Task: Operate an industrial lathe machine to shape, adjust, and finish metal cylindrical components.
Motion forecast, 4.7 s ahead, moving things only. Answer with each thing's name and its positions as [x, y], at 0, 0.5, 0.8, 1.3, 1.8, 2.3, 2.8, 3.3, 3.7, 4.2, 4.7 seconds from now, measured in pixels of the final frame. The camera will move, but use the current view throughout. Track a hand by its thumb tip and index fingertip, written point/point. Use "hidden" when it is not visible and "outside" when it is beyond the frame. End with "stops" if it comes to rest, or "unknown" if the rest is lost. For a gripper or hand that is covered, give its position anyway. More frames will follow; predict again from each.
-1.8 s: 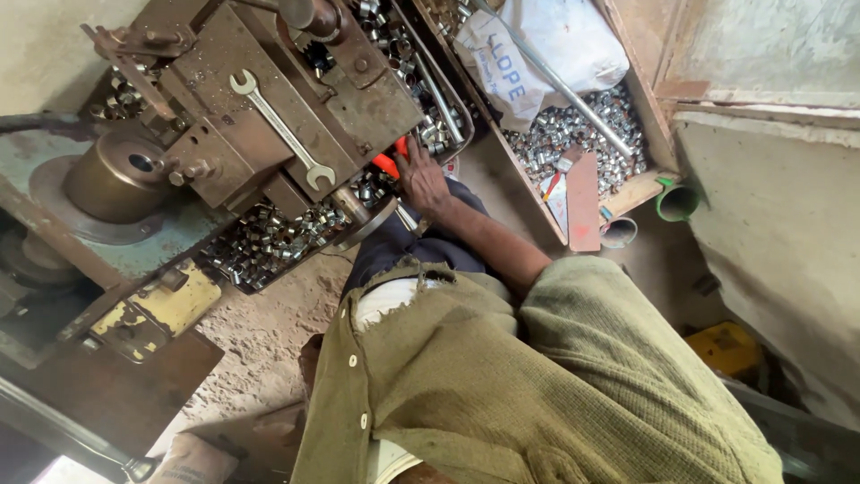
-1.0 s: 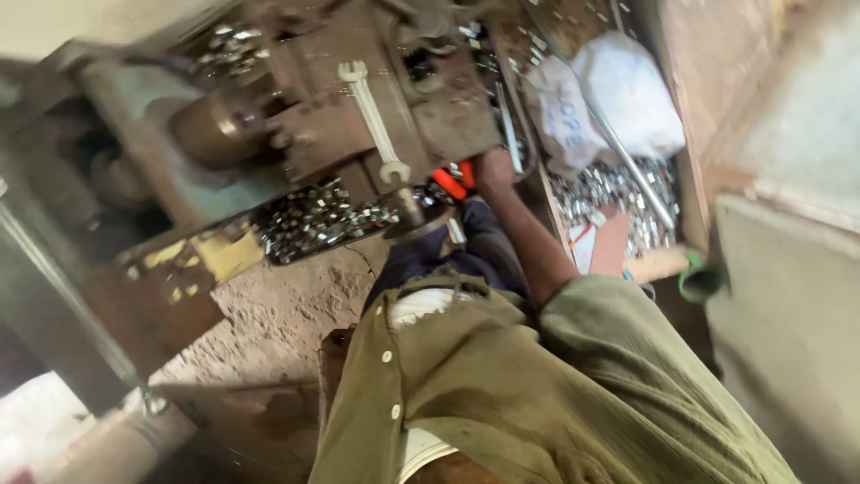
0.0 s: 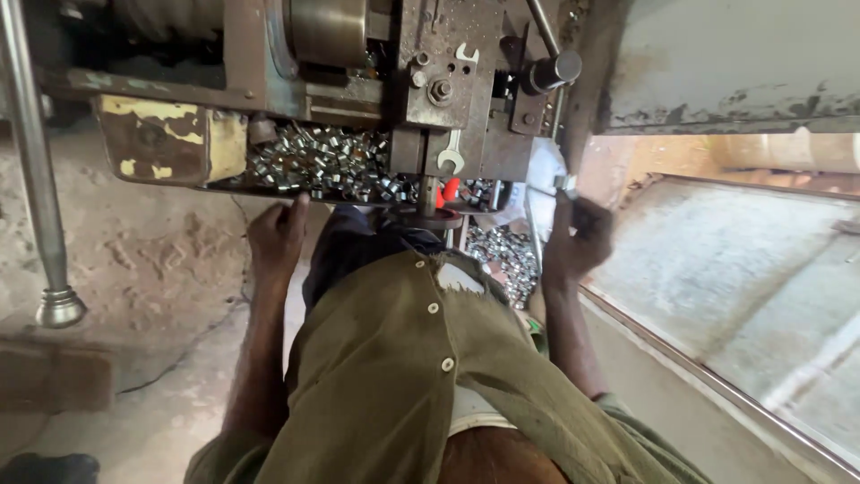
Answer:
silver hex key: [546, 191] [525, 147] [413, 106] [500, 135] [435, 80] [426, 87] [468, 75] [453, 49] [428, 63] [444, 95] [424, 104]
left hand: [303, 200]/[300, 223] [337, 195]/[337, 213] [341, 202]/[338, 214] [350, 199]/[351, 200] [411, 114]/[408, 73] [422, 104]/[420, 74] [423, 91]/[421, 82] [425, 96]/[423, 87] [418, 99]/[416, 87] [323, 213]/[321, 198] [336, 199]/[337, 184]
right hand: [563, 199]/[575, 203] [558, 137]/[573, 129] [430, 116]/[431, 101] [512, 132]/[517, 122] [449, 78]/[456, 72] [434, 72]/[435, 71] [588, 146]/[545, 125] outside [438, 15]/outside [465, 122]/[473, 86] [433, 164]/[435, 114]

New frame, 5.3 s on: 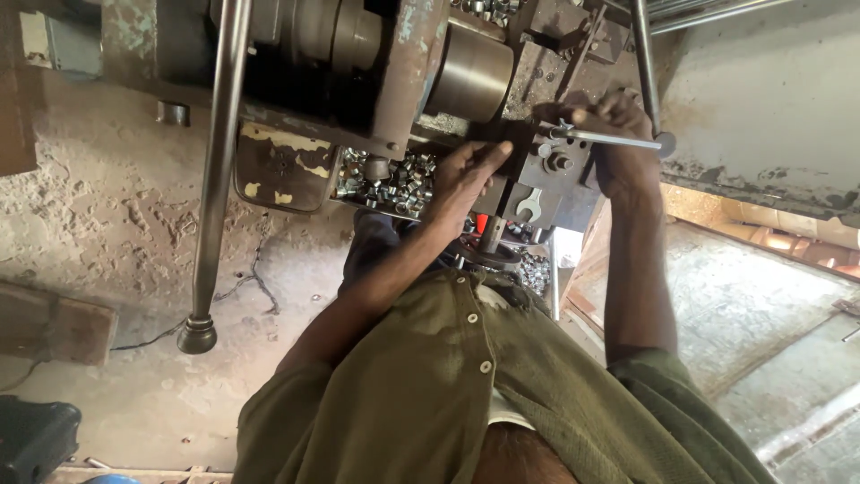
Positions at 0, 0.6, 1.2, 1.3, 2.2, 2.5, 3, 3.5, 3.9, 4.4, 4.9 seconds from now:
steel cutting tool bit: hidden hidden [526, 123] [532, 112] [533, 110] [548, 106] [659, 138] [784, 83] outside outside outside
left hand: [505, 152]/[501, 154] [515, 147]/[506, 148] [513, 143]/[504, 149] [513, 144]/[504, 149] [511, 146]/[503, 150] [510, 144]/[502, 148] [495, 146]/[498, 133] [479, 136]/[486, 123] [478, 130]/[483, 119] stops
right hand: [581, 115]/[605, 118] [555, 121]/[580, 111] [546, 111]/[574, 101] [542, 103]/[567, 92] [537, 104]/[548, 89] [562, 90]/[581, 84] [678, 128]/[707, 118] [818, 82]/[859, 56] outside outside outside

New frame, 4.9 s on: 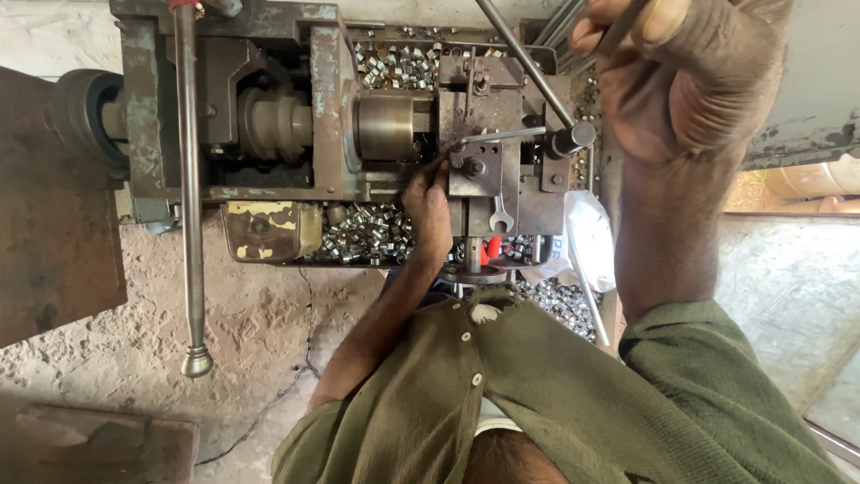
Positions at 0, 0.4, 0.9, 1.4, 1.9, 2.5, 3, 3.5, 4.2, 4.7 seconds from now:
steel cutting tool bit: [621, 27] [620, 29] [601, 34] [582, 40] [574, 55] [494, 160] [500, 168] [499, 163] [528, 171] [522, 184]
left hand: [444, 166]/[446, 157] [445, 167]/[445, 158] [445, 167]/[446, 160] [446, 167]/[449, 160] [452, 168]/[454, 161] [448, 180]/[449, 167] [448, 189]/[451, 166] [455, 179]/[451, 165] [452, 170]/[454, 162] [463, 168]/[463, 159]

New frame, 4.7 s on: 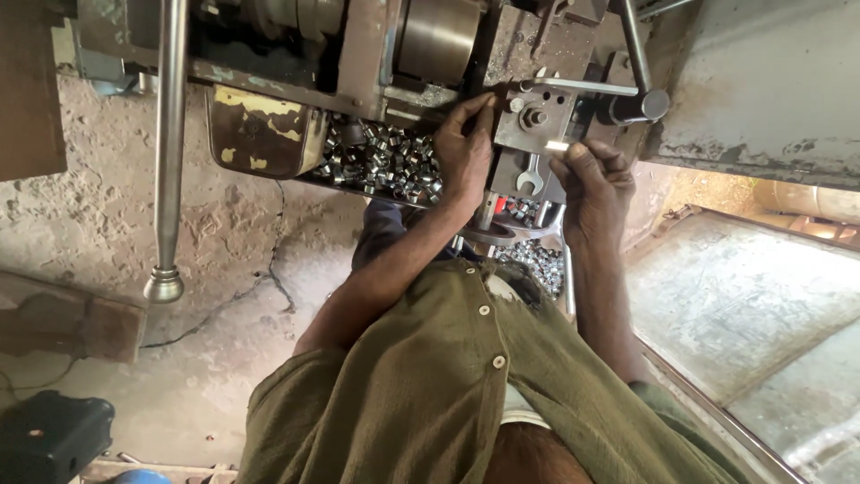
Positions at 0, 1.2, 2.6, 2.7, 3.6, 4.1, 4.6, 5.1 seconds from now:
steel cutting tool bit: [560, 147] [587, 159] [523, 84] [522, 84] [518, 84] hidden hidden hidden
left hand: [490, 108]/[492, 96] [469, 129]/[472, 119] [495, 118]/[494, 101] [495, 117]/[495, 100] [496, 117]/[499, 95] [496, 116]/[501, 98] [495, 129]/[501, 99] [504, 140]/[509, 91]
right hand: [577, 152]/[588, 150] [590, 160]/[605, 134] [532, 83]/[530, 72] [531, 84]/[531, 78] [523, 91]/[520, 76] [522, 95]/[514, 83] [519, 97]/[516, 88] [524, 98]/[524, 89]

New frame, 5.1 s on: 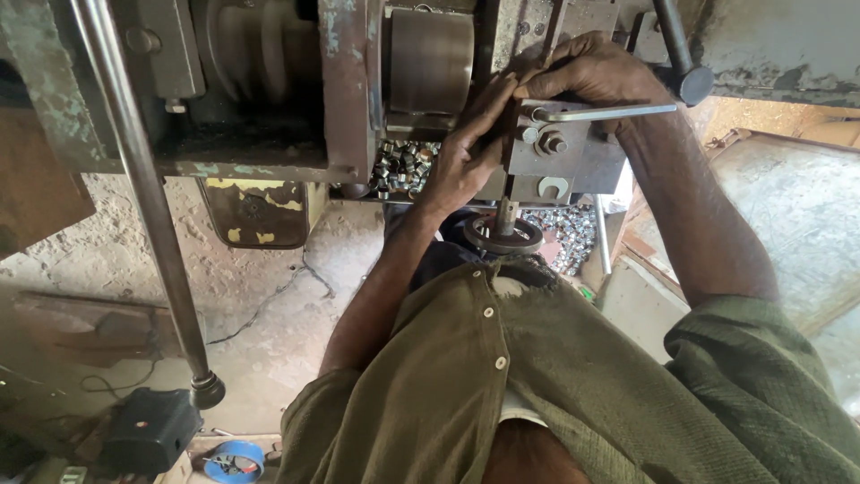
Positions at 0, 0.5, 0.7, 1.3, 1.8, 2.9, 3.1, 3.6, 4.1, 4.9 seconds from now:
silver hex key: [607, 113] [607, 113] [607, 113] [593, 129] [566, 141] [511, 121] [532, 125] [578, 133] [503, 114] [588, 53]
steel cutting tool bit: hidden hidden [538, 93] [547, 93] [551, 77] [548, 78] [545, 76] [545, 81] [543, 87] [540, 74]
left hand: [511, 140]/[510, 88] [514, 142]/[513, 86] [513, 144]/[515, 86] [511, 143]/[526, 87] [506, 135]/[528, 75] [517, 137]/[526, 87] [506, 141]/[522, 88] [509, 140]/[523, 83] [503, 128]/[519, 93] [502, 131]/[519, 74]
right hand: [528, 92]/[527, 80] [533, 93]/[530, 79] [584, 79]/[581, 76] [620, 149]/[629, 136] [567, 199]/[576, 179] [461, 160]/[470, 129] [492, 53]/[501, 30] [621, 152]/[630, 155] [452, 136]/[455, 109] [576, 71]/[615, 22]

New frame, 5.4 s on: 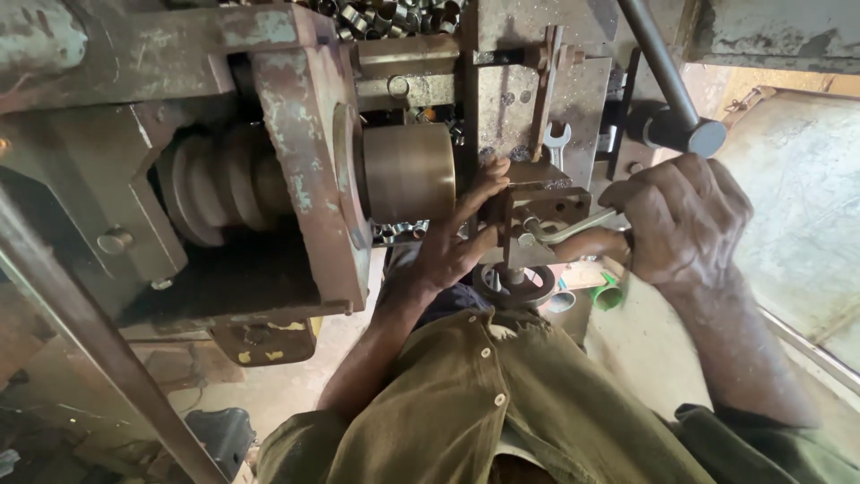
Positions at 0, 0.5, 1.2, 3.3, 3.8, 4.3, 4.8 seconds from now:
silver hex key: [578, 226] [580, 224] [566, 232] hidden [598, 200] [649, 221] [613, 223]
left hand: [498, 229]/[507, 181] [499, 228]/[505, 178] [502, 237]/[506, 178] [501, 354]/[487, 318] [552, 229]/[545, 217] [548, 237]/[547, 226] [544, 259]/[536, 241]
right hand: [567, 242]/[632, 206] [567, 221]/[613, 189] [562, 248]/[613, 204] [603, 169]/[648, 147] [577, 201]/[610, 193] [688, 250]/[690, 215] [624, 243]/[626, 231]

